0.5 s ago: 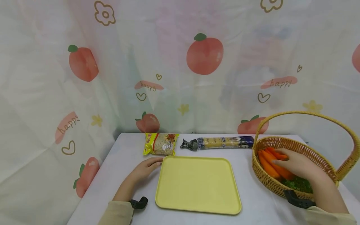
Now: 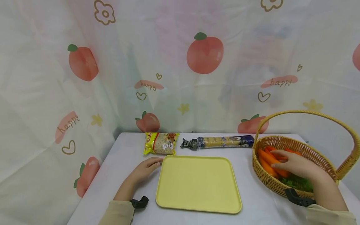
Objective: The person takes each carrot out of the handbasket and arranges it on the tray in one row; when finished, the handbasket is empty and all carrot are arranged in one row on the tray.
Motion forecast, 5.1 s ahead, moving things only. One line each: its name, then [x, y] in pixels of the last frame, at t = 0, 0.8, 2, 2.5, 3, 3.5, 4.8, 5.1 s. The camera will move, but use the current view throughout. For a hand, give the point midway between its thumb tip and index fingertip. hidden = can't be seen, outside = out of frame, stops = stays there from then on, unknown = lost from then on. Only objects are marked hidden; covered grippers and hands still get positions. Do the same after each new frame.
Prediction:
orange carrot with green leaves: [276, 164] [273, 163] [274, 157] [269, 158] [252, 155] [229, 152] [185, 167] [179, 169]
right hand: [277, 157] [276, 158] [275, 148] [270, 151] [254, 148] [231, 146] [190, 158] [183, 161]

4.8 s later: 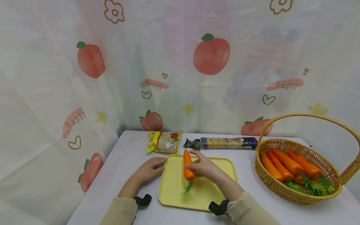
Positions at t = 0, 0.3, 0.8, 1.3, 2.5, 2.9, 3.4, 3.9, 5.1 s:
orange carrot with green leaves: [188, 166] [182, 168] [174, 171] stops
right hand: [194, 158] [186, 160] [179, 163] [176, 164] [176, 164] [179, 164] [190, 156] [221, 148] [275, 143]

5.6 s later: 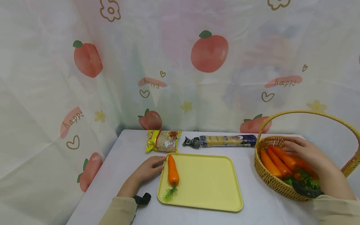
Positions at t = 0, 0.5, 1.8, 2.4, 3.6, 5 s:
orange carrot with green leaves: [285, 159] [285, 158] [283, 158] [281, 159] [270, 155] [227, 156]
right hand: [288, 141] [287, 147] [286, 154] [284, 154] [273, 148] [228, 151]

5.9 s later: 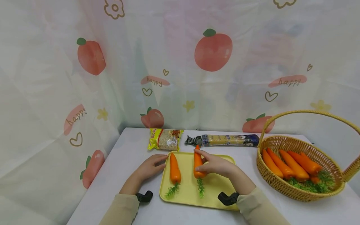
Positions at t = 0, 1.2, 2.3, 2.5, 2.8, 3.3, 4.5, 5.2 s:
orange carrot with green leaves: [199, 162] [184, 167] [180, 169] stops
right hand: [201, 159] [187, 164] [182, 166] [182, 166] [184, 165] [198, 157] [273, 144] [285, 152]

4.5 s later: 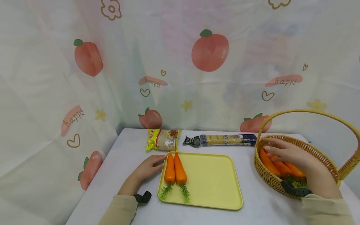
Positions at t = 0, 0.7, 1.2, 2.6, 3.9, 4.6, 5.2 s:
orange carrot with green leaves: [278, 164] [278, 164] [277, 162] [275, 158] [278, 149] [271, 153] [261, 155]
right hand: [269, 144] [282, 151] [280, 155] [277, 157] [280, 144] [273, 143] [264, 147]

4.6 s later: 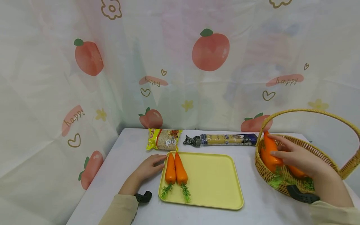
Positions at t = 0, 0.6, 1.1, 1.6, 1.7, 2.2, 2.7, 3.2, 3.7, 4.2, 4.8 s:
orange carrot with green leaves: [272, 153] [262, 155] [247, 157] [227, 159] [224, 160] [209, 163] [198, 165] [194, 166] [192, 168] [190, 170] [194, 169]
right hand: [274, 143] [265, 147] [248, 150] [229, 153] [226, 153] [211, 156] [201, 159] [197, 162] [196, 162] [195, 165] [198, 161]

